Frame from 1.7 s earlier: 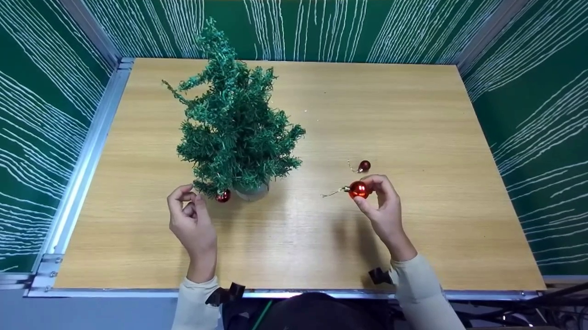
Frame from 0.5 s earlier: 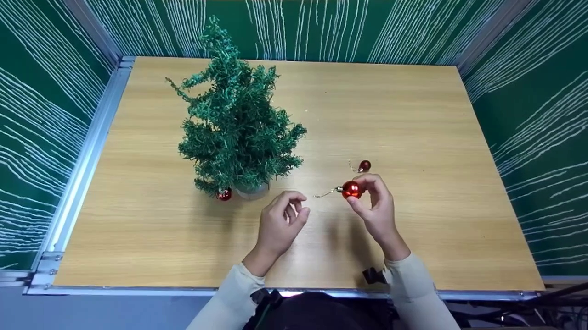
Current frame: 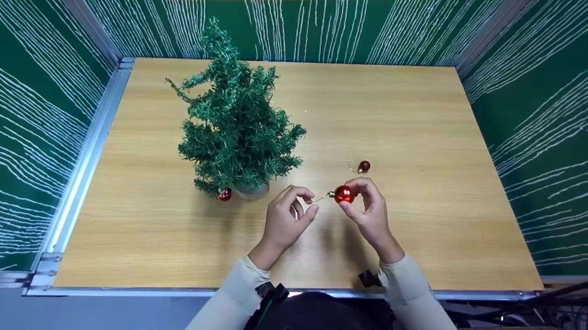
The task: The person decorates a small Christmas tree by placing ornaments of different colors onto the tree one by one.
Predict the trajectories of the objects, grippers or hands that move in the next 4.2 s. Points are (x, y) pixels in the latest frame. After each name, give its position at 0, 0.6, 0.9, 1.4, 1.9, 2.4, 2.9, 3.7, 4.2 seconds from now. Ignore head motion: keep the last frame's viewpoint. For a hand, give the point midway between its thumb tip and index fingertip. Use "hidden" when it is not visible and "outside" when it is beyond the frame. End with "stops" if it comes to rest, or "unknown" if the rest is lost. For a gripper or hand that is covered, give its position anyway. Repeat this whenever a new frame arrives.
shiny red ball ornament: (344, 194) (342, 196) (339, 199) (333, 204) (320, 213) (318, 214) (317, 214) (318, 209) (318, 209)
right hand: (355, 192) (353, 194) (350, 197) (344, 202) (331, 211) (328, 212) (329, 213) (334, 200) (333, 200)

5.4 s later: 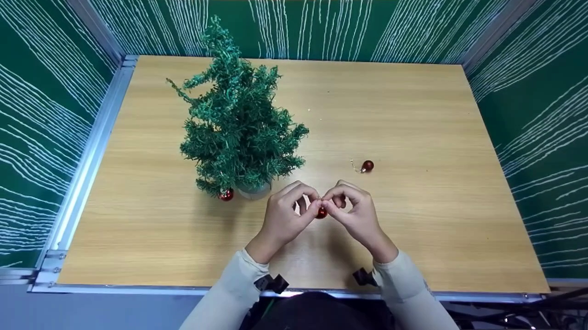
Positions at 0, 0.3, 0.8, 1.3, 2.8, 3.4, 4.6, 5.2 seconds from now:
shiny red ball ornament: (321, 211) (320, 212) (313, 208) (305, 197) (280, 181) (280, 183) (279, 183) (275, 185)
left hand: (329, 198) (327, 198) (318, 194) (306, 184) (276, 165) (278, 167) (263, 179) (258, 180)
right hand: (334, 201) (336, 200) (333, 196) (323, 184) (292, 157) (293, 162) (363, 170) (394, 163)

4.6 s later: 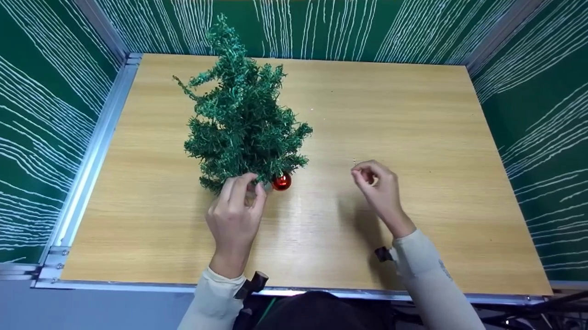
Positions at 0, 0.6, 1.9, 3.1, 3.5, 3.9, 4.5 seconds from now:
shiny red ball ornament: (282, 182) (278, 184) (270, 191) stops
left hand: (267, 178) (261, 179) (249, 177) (249, 179) (251, 179) (253, 179) (257, 182)
right hand: (366, 170) (397, 164) (384, 162) (384, 167) stops

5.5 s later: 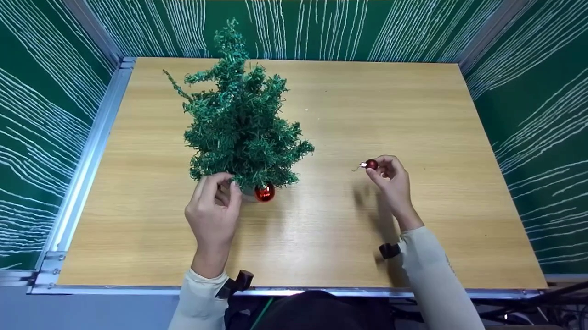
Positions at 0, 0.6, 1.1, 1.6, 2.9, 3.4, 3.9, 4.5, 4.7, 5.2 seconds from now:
small dark red ball ornament: (371, 165) (372, 166) (374, 166) (375, 169) (377, 191) (370, 193) (360, 195) (352, 195) (349, 196) (343, 199)
left hand: (243, 179) (239, 177) (239, 178) (241, 178) (241, 179) (241, 180) (241, 180) (269, 191) (287, 196) (327, 207)
right hand: (383, 164) (384, 166) (386, 165) (387, 167) (388, 190) (381, 192) (371, 194) (363, 194) (361, 194) (352, 197)

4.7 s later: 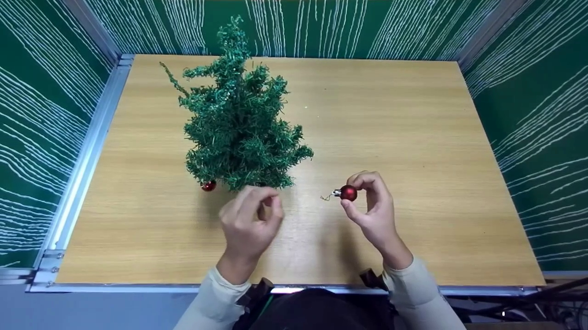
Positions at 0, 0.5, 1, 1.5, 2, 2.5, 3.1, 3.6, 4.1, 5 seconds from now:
small dark red ball ornament: (348, 193) (342, 196) (337, 199) (336, 200) (331, 204) (323, 209) (312, 214) (315, 214) (319, 213) (324, 212)
left hand: (286, 193) (326, 204) (331, 202) (326, 201) (323, 200) (325, 200) (328, 204) (329, 205) (303, 189) (296, 186)
right hand: (360, 191) (352, 194) (348, 197) (347, 198) (341, 203) (331, 207) (332, 207) (333, 208) (337, 207) (338, 207)

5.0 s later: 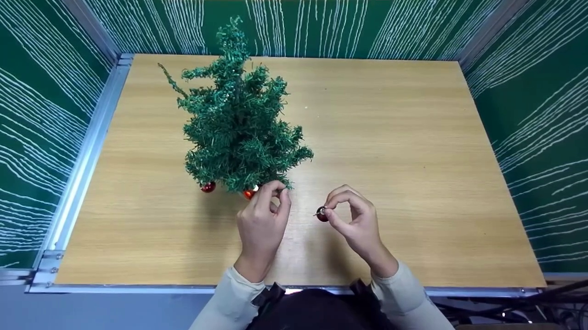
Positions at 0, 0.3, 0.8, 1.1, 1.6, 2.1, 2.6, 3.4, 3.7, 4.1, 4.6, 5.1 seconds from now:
shiny red ball ornament: (251, 192) (249, 192) (244, 193) (241, 195) (238, 197) (243, 200) stops
small dark red ball ornament: (323, 214) (321, 214) (322, 213) (321, 213) (318, 213) (318, 205) (316, 202) (316, 198) (315, 199) (313, 193) (310, 186) (310, 185)
left hand: (296, 187) (292, 188) (286, 191) (282, 193) (279, 195) (287, 193) (294, 190) (324, 188) (321, 189) (316, 179) (314, 174) (321, 180)
right hand: (338, 208) (338, 208) (337, 206) (337, 206) (335, 204) (332, 198) (331, 192) (328, 186) (326, 186) (324, 176) (321, 170) (321, 168)

